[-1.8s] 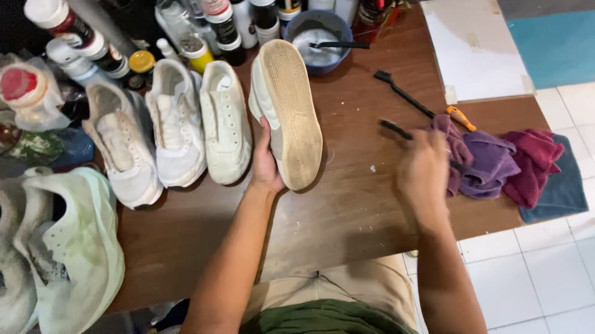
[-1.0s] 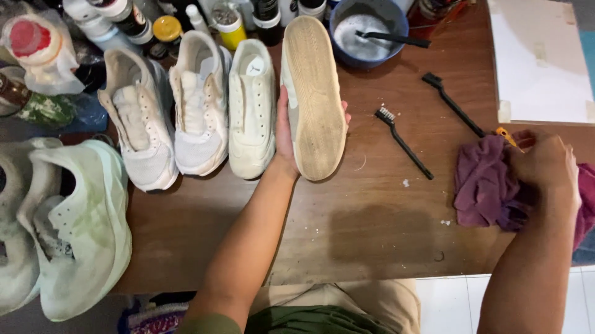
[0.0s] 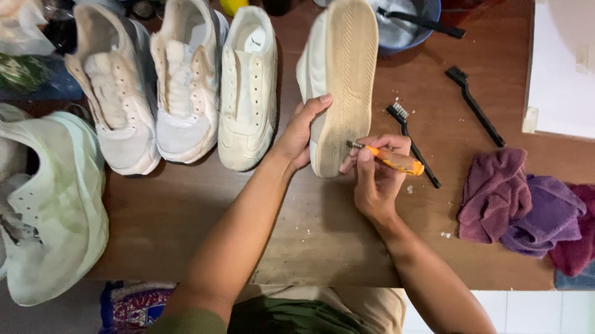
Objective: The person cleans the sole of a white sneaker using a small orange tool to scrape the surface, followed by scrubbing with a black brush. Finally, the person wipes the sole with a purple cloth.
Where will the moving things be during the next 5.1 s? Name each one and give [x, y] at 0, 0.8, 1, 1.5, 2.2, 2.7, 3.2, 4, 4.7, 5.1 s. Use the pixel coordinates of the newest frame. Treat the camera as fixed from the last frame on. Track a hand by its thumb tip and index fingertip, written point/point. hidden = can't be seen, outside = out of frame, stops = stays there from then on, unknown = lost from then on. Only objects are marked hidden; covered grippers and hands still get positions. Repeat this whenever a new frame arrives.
white sneaker with tan sole: [340, 85] [338, 93] [337, 94] [337, 92] [338, 94] [338, 94] [337, 94] [330, 99] stops
small orange-handled scraping tool: [390, 159] [379, 151] [378, 151] [386, 141] [384, 149] [379, 147] [390, 142] [430, 156] [371, 159] [374, 152]
left hand: [332, 100]/[337, 97] [349, 100]/[342, 94] [348, 97]/[341, 91] [347, 97]/[341, 91] [345, 96]/[338, 92] [348, 96]/[341, 91] [348, 96]/[342, 92] [318, 91]/[334, 97] [333, 94]/[338, 90] [335, 96]/[336, 93]
right hand: [367, 151]/[376, 145] [354, 141]/[346, 144] [354, 141]/[346, 144] [359, 139]/[347, 144] [357, 143]/[347, 145] [348, 144]/[344, 151] [358, 146]/[350, 150] [426, 158]/[402, 134] [349, 150]/[341, 162] [349, 149]/[344, 161]

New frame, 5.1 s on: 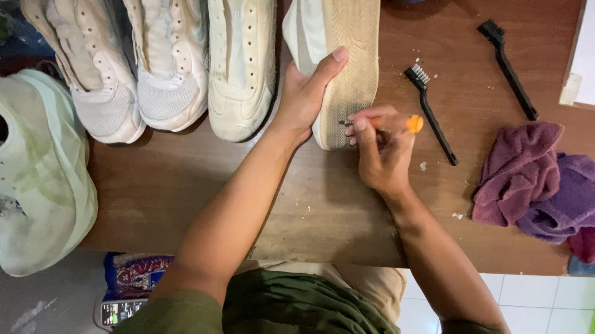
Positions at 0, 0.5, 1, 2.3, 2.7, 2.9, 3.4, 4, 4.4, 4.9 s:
white sneaker with tan sole: [338, 60] [340, 58] [341, 67] [363, 73] [364, 72] [357, 75] [361, 74] [356, 74] [353, 74] [350, 71]
small orange-handled scraping tool: [389, 122] [384, 125] [438, 139] [412, 129] [401, 135] [444, 120] [413, 129] [410, 124] [407, 129] [424, 135]
left hand: [344, 53]/[346, 49] [341, 49]/[344, 43] [327, 39]/[353, 45] [351, 63]/[365, 56] [351, 69]/[361, 63] [343, 59]/[354, 55] [346, 61]/[360, 60] [347, 65]/[360, 61] [343, 60]/[354, 53] [334, 55]/[355, 58]
right hand: [358, 117]/[351, 131] [352, 128]/[347, 150] [417, 130]/[407, 124] [387, 120]/[381, 125] [380, 119]/[380, 130] [416, 116]/[402, 119] [385, 121]/[376, 129] [382, 114]/[375, 117] [381, 114]/[369, 110] [395, 127]/[381, 124]

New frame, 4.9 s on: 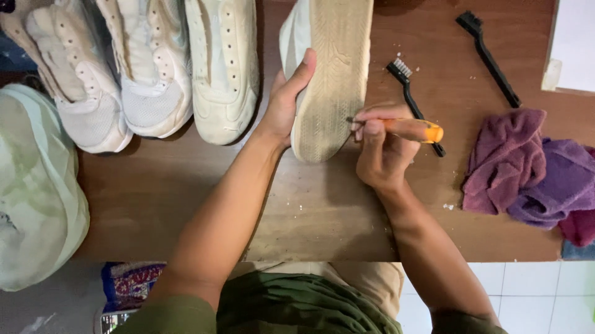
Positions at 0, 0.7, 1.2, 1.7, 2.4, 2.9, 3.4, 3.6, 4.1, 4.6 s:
white sneaker with tan sole: [329, 69] [334, 71] [345, 74] [357, 79] [342, 94] [329, 123] [329, 128] stops
small orange-handled scraping tool: [404, 128] [395, 128] [428, 131] [444, 131] [435, 122] [419, 117] [404, 124] [396, 130] [402, 127] [397, 130]
left hand: [311, 54]/[335, 56] [315, 59]/[333, 52] [330, 69]/[341, 57] [342, 81]/[348, 63] [317, 79]/[316, 57] [309, 57]/[341, 32] [312, 55]/[334, 43] [313, 56]/[335, 43] [317, 59]/[338, 47] [315, 59]/[336, 48]
right hand: [375, 122]/[363, 119] [364, 117]/[357, 123] [407, 117]/[384, 125] [422, 119]/[405, 113] [421, 113]/[397, 106] [397, 112]/[376, 112] [378, 123]/[367, 129] [369, 124]/[362, 135] [375, 119]/[366, 121] [368, 126]/[361, 129]

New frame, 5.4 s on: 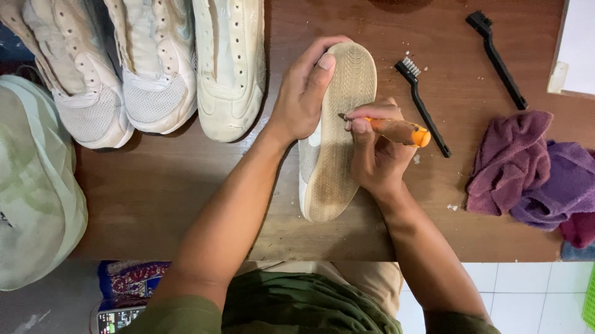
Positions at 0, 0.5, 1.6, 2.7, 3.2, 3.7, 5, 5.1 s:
small orange-handled scraping tool: [392, 129] [398, 127] [425, 102] [432, 92] [409, 104] [419, 119] [407, 120] [414, 119]
right hand: [364, 119]/[351, 123] [371, 117]/[359, 117] [398, 88]/[381, 93] [406, 84]/[387, 97] [377, 96]/[369, 107] [390, 110]/[373, 111] [376, 109]/[377, 123] [383, 109]/[378, 116]

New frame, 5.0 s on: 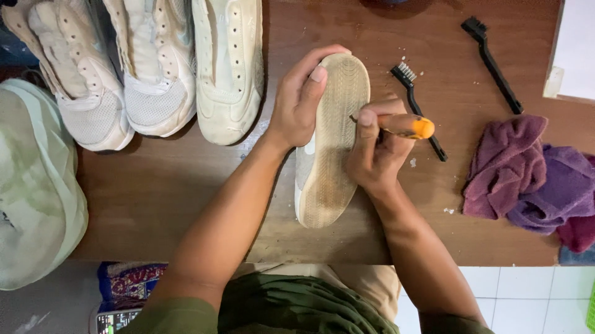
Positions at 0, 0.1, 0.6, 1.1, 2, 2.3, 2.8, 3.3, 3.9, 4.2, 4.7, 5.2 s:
small orange-handled scraping tool: [400, 124] [406, 123] [385, 124] [416, 122] [393, 119] [383, 116] [404, 124] [386, 124] [404, 129] [429, 130] [411, 134] [391, 139]
left hand: [322, 69]/[345, 52] [319, 71]/[344, 52] [322, 70]/[346, 55] [325, 69]/[349, 57] [324, 73]/[352, 57] [323, 73]/[351, 59] [320, 73]/[349, 57] [326, 76]/[352, 63] [320, 74]/[348, 61] stops
right hand: [370, 113]/[370, 127] [376, 113]/[371, 120] [356, 113]/[349, 118] [384, 114]/[368, 114] [357, 101]/[346, 99] [352, 101]/[343, 102] [373, 112]/[358, 117] [360, 114]/[361, 117] [373, 121]/[363, 128] [403, 105]/[395, 124] [381, 122]/[369, 129] [365, 120]/[356, 127]

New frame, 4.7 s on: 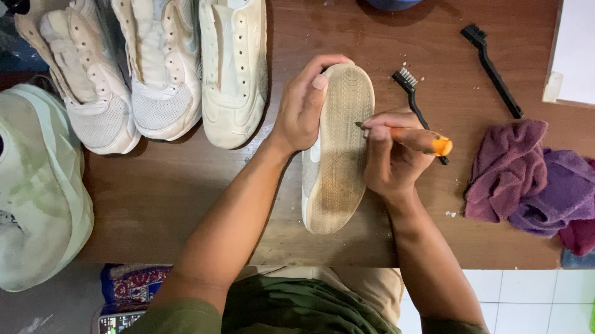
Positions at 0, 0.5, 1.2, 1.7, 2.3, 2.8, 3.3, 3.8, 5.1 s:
white sneaker with tan sole: [338, 148] [338, 149] [338, 148] [338, 149] [336, 149] [335, 134] [332, 131] [333, 133] [329, 150]
small orange-handled scraping tool: [413, 138] [393, 143] [398, 148] [418, 135] [435, 122] [421, 129] [398, 118] [425, 123] [454, 122]
left hand: [321, 79]/[347, 65] [325, 79]/[348, 67] [323, 80]/[348, 66] [320, 80]/[346, 65] [322, 76]/[348, 62] [301, 67]/[327, 47] [292, 68]/[314, 46] [291, 65]/[320, 47] [301, 79]/[346, 76]
right hand: [383, 127]/[372, 133] [368, 124]/[359, 131] [372, 125]/[363, 127] [385, 124]/[375, 120] [430, 128]/[373, 149] [386, 129]/[383, 139] [373, 122]/[367, 140] [400, 124]/[385, 139] [441, 114]/[423, 125]

